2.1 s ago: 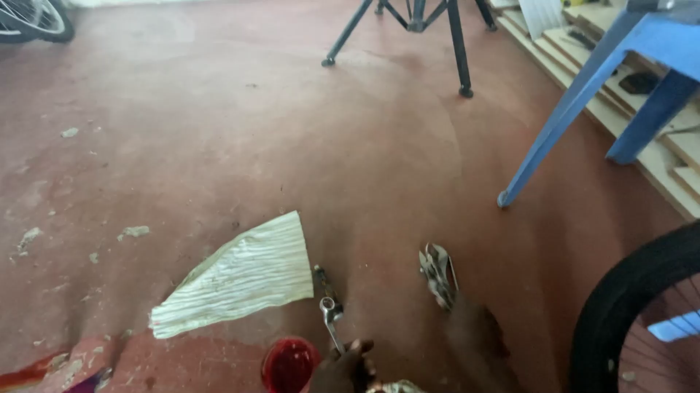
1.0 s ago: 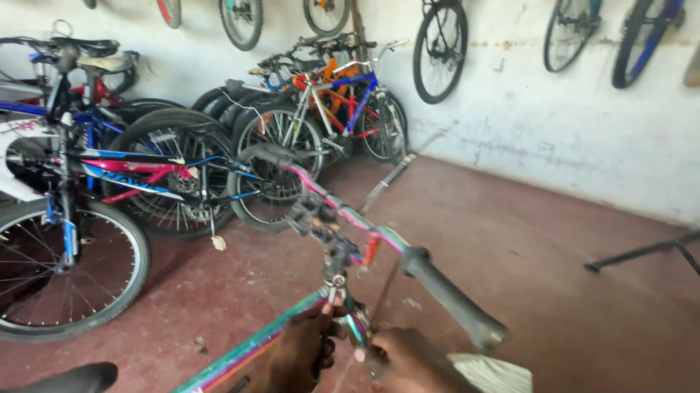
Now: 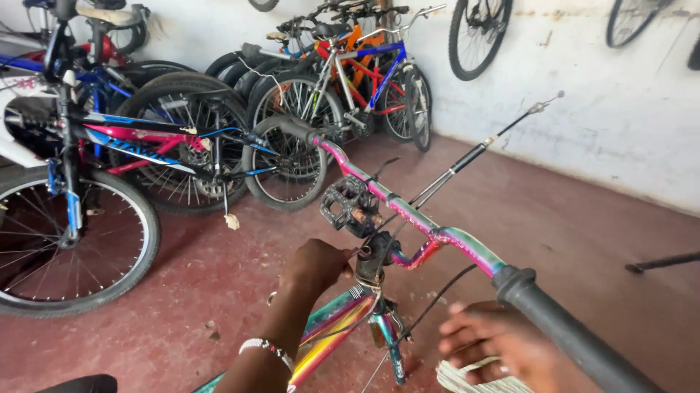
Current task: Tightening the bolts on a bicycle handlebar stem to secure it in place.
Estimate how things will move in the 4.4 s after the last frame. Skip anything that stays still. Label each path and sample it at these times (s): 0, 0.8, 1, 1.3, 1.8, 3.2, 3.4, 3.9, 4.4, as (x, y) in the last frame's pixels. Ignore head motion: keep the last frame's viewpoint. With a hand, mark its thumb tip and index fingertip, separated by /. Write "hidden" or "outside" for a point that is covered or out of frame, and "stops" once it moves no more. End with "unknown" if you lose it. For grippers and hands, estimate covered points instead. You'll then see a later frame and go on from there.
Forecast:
silver ring spanner: (348, 257) (325, 263) (331, 265) (298, 296) (310, 277) hidden hidden (401, 276) (399, 268)
iridescent bicycle frame with handlebar: (373, 262) (372, 256) (375, 257) (377, 251) (372, 250) (378, 245) (377, 245) (384, 247) (389, 245)
left hand: (356, 251)/(350, 273) (330, 263)/(319, 293) (332, 267)/(319, 296) (335, 276)/(344, 296) (335, 254)/(319, 269) (385, 259)/(401, 270) (394, 256)/(412, 260) (394, 251)/(409, 259) (383, 227)/(389, 241)
right hand: (460, 309)/(445, 329) (505, 294)/(484, 311) (509, 295)/(497, 315) (443, 258)/(489, 262) (385, 211)/(409, 216) (374, 193)/(396, 226) (378, 195)/(401, 228) (375, 198)/(399, 233) (375, 193)/(403, 225)

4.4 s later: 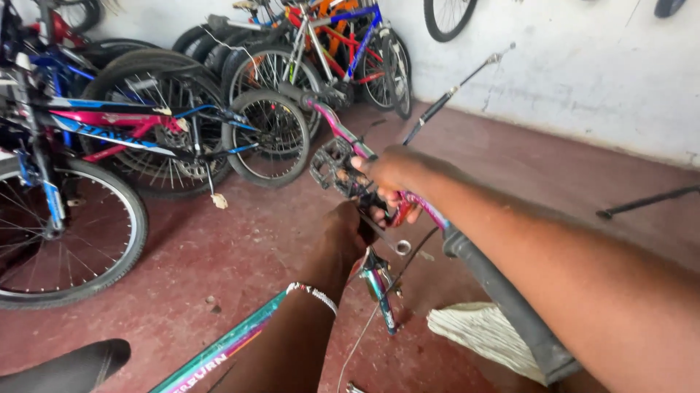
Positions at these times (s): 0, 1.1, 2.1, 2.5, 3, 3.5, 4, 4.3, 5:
silver ring spanner: (381, 233) (334, 202) (303, 231) (300, 233) (322, 226) (383, 243) (325, 226) (296, 218) (287, 205)
iridescent bicycle frame with handlebar: (372, 213) (359, 217) (358, 220) (356, 218) (352, 216) (369, 216) (358, 210) stops
left hand: (363, 195)/(370, 208) (346, 210)/(336, 215) (350, 212)/(341, 233) (326, 220)/(327, 234) (328, 220)/(324, 235) (367, 208)/(372, 221) (340, 216)/(335, 215) (341, 199)/(337, 205) (347, 200)/(327, 208)
right hand: (350, 161)/(380, 190) (352, 161)/(388, 189) (353, 162)/(380, 190) (349, 162)/(378, 191) (344, 155)/(366, 186) (341, 169)/(373, 199) (350, 159)/(377, 186) stops

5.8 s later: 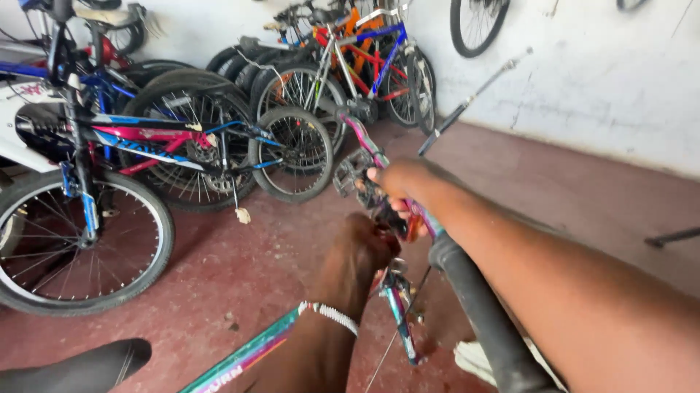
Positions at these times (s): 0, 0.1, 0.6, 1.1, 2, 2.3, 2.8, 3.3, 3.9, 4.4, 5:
silver ring spanner: (394, 263) (394, 260) (398, 241) (307, 241) (414, 257) (391, 249) (341, 258) (350, 234) (355, 260) (348, 245) (343, 257)
iridescent bicycle frame with handlebar: (388, 224) (384, 220) (378, 227) (372, 237) (388, 231) (383, 230) (375, 239) (376, 237) (380, 240) (381, 241) (374, 243)
left hand: (378, 221)/(380, 213) (383, 219)/(388, 219) (377, 210)/(384, 215) (359, 223)/(353, 238) (384, 231)/(401, 227) (362, 205)/(374, 206) (367, 235)/(366, 225) (379, 235)/(370, 233) (378, 234)/(374, 226) (386, 234)/(370, 239) (379, 237)/(365, 234)
right hand: (376, 175)/(373, 176) (367, 171)/(382, 191) (363, 175)/(393, 196) (369, 180)/(396, 204) (363, 182)/(391, 216) (371, 184)/(398, 205) (367, 184)/(394, 215) stops

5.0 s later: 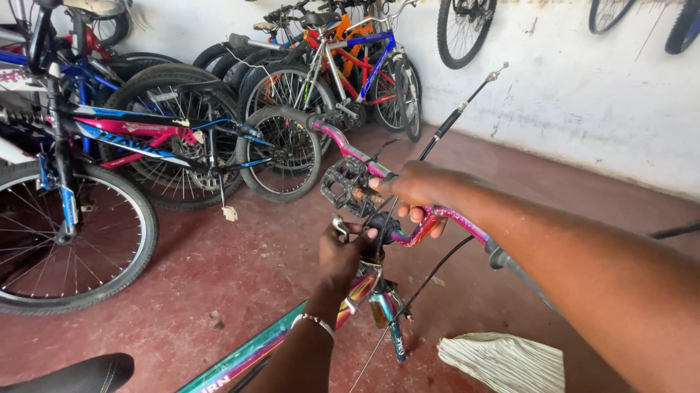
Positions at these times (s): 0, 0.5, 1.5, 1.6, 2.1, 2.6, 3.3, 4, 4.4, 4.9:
silver ring spanner: (346, 251) (353, 234) (351, 230) (347, 262) (358, 230) (350, 232) (343, 248) (370, 289) outside hidden
left hand: (381, 232)/(367, 229) (382, 229)/(369, 233) (381, 227)/(368, 229) (387, 232)/(381, 225) (384, 227)/(368, 227) (378, 229)/(371, 223) (381, 231)/(375, 226) (379, 223)/(369, 227) stops

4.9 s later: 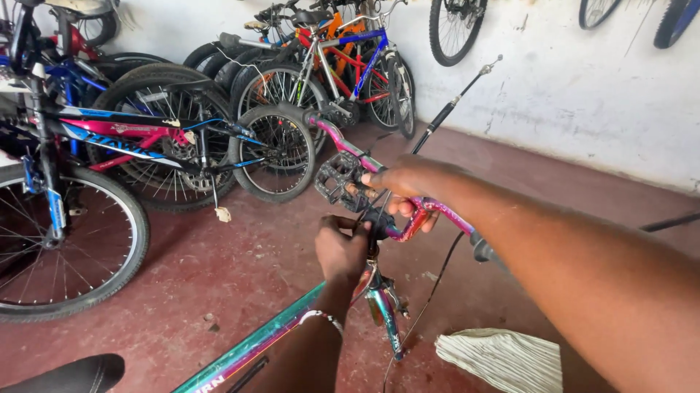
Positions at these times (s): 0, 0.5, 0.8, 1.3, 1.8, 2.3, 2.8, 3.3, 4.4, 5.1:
left hand: (371, 228)/(361, 231) (362, 227)/(354, 220) (369, 219)/(354, 222) (366, 219)/(354, 231) (365, 224)/(356, 227) (365, 227)/(356, 222) (368, 229)/(358, 226) (368, 225)/(358, 225) (378, 258)/(352, 257) (395, 285)/(395, 301)
right hand: (367, 175)/(390, 210) (367, 175)/(391, 212) (365, 180)/(389, 213) (369, 179)/(391, 211) (370, 181)/(390, 212) (368, 179)/(390, 211) (369, 176)/(391, 209) (368, 179)/(390, 211) (368, 184)/(391, 213) (382, 200)/(406, 200)

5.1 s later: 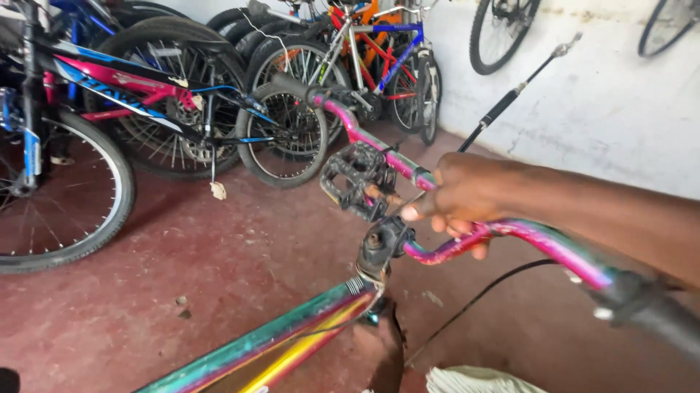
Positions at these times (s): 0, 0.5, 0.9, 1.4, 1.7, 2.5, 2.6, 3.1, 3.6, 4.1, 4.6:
iridescent bicycle frame with handlebar: (378, 251) (381, 255) (380, 259) (378, 255) (383, 264) (373, 272) (387, 250) (380, 258) (379, 267) stops
left hand: (397, 313)/(393, 332) (388, 347)/(385, 360) (384, 334)/(381, 344) (397, 318)/(394, 326) (378, 304)/(373, 306) (375, 291)/(369, 264) (374, 291)/(366, 265) (360, 285)/(354, 261) (374, 304)/(371, 276) (377, 306)/(379, 276) (371, 307)/(367, 270)
right hand: (407, 216)/(436, 221) (403, 217)/(435, 241) (420, 214)/(450, 219) (399, 203)/(432, 236) (403, 203)/(432, 238) (391, 241)/(394, 243) (352, 335)/(354, 345) (387, 319)/(388, 308) (373, 310)/(380, 302) (378, 310)/(383, 305) (388, 312)/(387, 307)

